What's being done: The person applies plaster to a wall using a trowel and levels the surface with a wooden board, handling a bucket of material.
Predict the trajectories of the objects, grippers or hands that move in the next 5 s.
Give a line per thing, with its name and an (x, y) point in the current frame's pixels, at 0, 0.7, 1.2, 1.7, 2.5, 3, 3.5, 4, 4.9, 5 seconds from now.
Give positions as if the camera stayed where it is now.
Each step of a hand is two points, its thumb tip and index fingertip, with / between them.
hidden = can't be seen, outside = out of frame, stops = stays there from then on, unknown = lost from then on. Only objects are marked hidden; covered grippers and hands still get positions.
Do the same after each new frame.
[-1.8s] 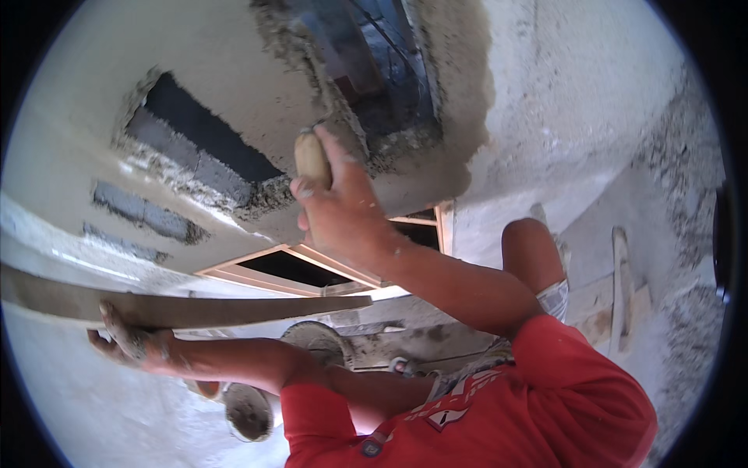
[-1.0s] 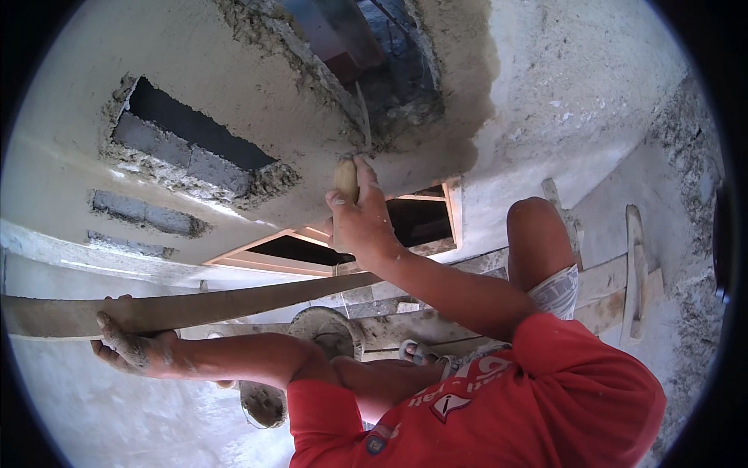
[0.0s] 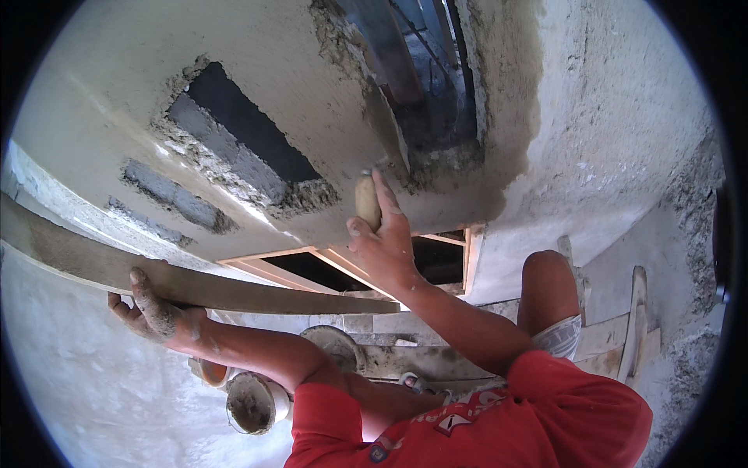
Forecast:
trowel with wooden handle: (376, 161) (342, 89) (364, 76) (432, 115) (474, 205) (454, 186) (443, 181) (482, 224) (461, 194) (462, 194)
long wooden board: (181, 285) (180, 277) (178, 280) (184, 294) (212, 289) (208, 284) (212, 282) (221, 276) stops
left hand: (133, 269)/(118, 277) (135, 261)/(119, 274) (131, 269)/(119, 275) (126, 278)/(116, 288) (132, 268)/(126, 265) (133, 264)/(126, 261) (135, 258)/(130, 256) (143, 255)/(137, 243) stops
right hand: (354, 223)/(376, 178) (320, 148)/(347, 95) (334, 133)/(364, 88) (416, 161)/(430, 123) (488, 216)/(481, 216) (469, 186)/(458, 191) (459, 175)/(439, 183) (493, 258)/(484, 248) (457, 237)/(469, 207) (459, 238)/(469, 208)

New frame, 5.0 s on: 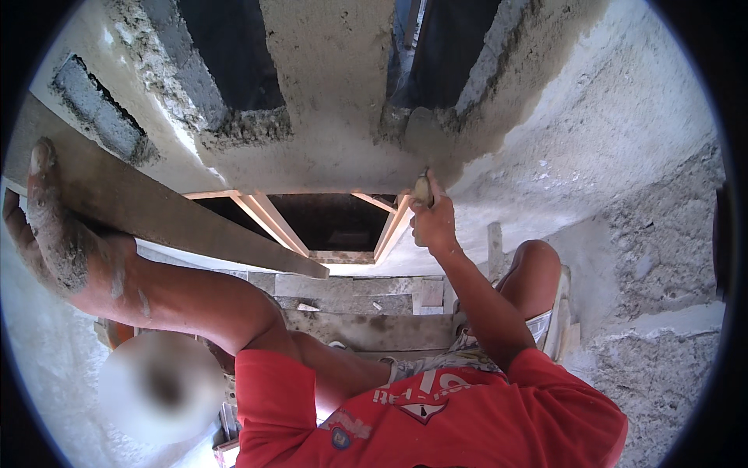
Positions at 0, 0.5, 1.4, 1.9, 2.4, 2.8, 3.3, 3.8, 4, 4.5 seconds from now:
trowel with wooden handle: (425, 158) (554, 67) (465, 179) (506, 121) (515, 107) (526, 85) (554, 34) (564, 23) (550, 52) (515, 161)
long wooden board: (140, 202) (150, 195) (163, 186) (154, 186) (135, 185) (136, 175) (128, 182) (131, 183) (139, 175) (153, 175)
left hand: (41, 161)/(42, 145) (50, 158)/(56, 138) (59, 148)/(68, 128) (63, 153)/(67, 112) (81, 157)/(55, 129) (73, 141)/(70, 124) (64, 131)/(47, 136) (63, 123)/(50, 125) (73, 122)/(51, 126) (81, 134)/(79, 113)
right hand: (415, 202)/(427, 174) (592, 143)/(576, 89) (474, 227)/(475, 186) (511, 178)/(515, 135) (527, 170)/(526, 124) (539, 148)/(537, 99) (580, 98)/(574, 48) (592, 87)/(581, 36) (586, 132)/(577, 72) (548, 220)/(539, 168)

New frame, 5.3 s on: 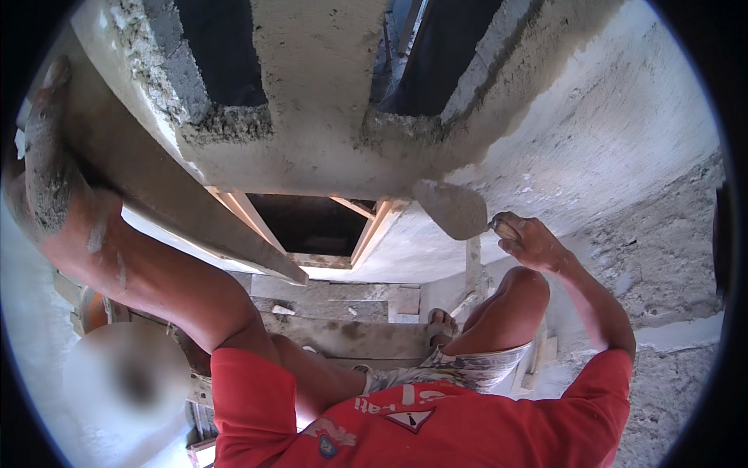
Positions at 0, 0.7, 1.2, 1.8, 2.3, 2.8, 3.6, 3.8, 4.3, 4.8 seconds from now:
trowel with wooden handle: (471, 216) (467, 247) (455, 260) (477, 250) (550, 267) (628, 326) (627, 293) (619, 290) (626, 273) (632, 256)
long wooden board: (140, 170) (224, 144) (245, 133) (282, 115) (545, 116) (638, 172) (684, 217) (675, 203) (668, 181) (670, 184)
right hand: (505, 246)/(498, 223) (496, 250)/(489, 236) (482, 274)/(478, 257) (490, 283)/(492, 266) (539, 291)/(544, 286) (621, 322)/(625, 316) (602, 295)/(604, 314) (611, 287)/(611, 288) (605, 281)/(610, 274) (614, 284)/(621, 280)

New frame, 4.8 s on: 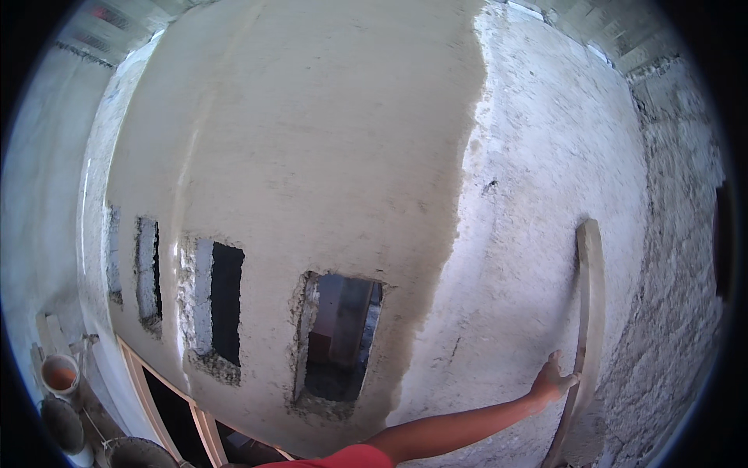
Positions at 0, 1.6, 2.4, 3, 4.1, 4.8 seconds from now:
trowel with wooden handle: (581, 442) outside outside outside outside (280, 467)
long wooden board: (586, 357) hidden (441, 451) stops
orange bucket: (61, 374) (61, 374) (58, 379) (69, 380) (131, 410) (134, 433)
right hand: outside/(579, 467) outside outside outside outside outside

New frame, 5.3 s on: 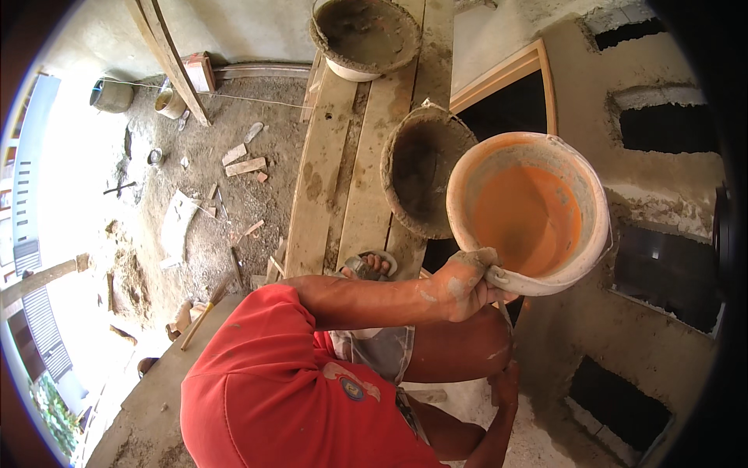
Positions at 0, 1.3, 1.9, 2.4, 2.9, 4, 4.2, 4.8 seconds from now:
trowel with wooden handle: (510, 330) (473, 355) (465, 353) (461, 353) (512, 293) (459, 199) (483, 187) (485, 201)
orange bucket: (527, 213) (459, 12) (431, 6) (415, 2) (438, 4) stops
mortar-coated bucket: (427, 172) (427, 172) (427, 172) (427, 172) (427, 172) (449, 183) (458, 189) (462, 192)
left hand: (497, 252)/(510, 255) (464, 29)/(458, 27) (444, 33)/(440, 30) (430, 17)/(425, 19) (447, 39)/(430, 18) (422, 174)/(422, 144) (430, 179)/(434, 151) (436, 184)/(442, 153)
right hand: (493, 369)/(492, 359) (461, 383)/(463, 382) (454, 376)/(459, 378) (453, 376)/(456, 376) (503, 333)/(507, 324) (469, 226)/(470, 226) (482, 218)/(483, 214) (485, 229)/(486, 231)

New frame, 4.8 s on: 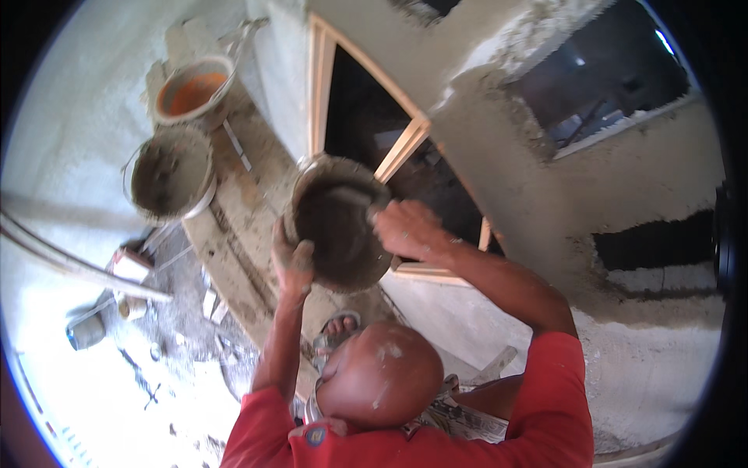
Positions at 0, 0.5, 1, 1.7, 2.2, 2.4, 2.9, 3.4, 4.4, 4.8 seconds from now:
trowel with wooden handle: (368, 208) (368, 230) (360, 248) (370, 248) (367, 244) (368, 192) (362, 228) (361, 212) (366, 227) (365, 238)
right hand: (389, 231)/(393, 229) (385, 246)/(390, 242) (380, 262)/(382, 259) (388, 253)/(394, 249) (382, 252)/(387, 251) (371, 215)/(375, 214) (376, 245)/(386, 248) (373, 231)/(377, 227) (376, 240)/(381, 234) (380, 261)/(386, 260)

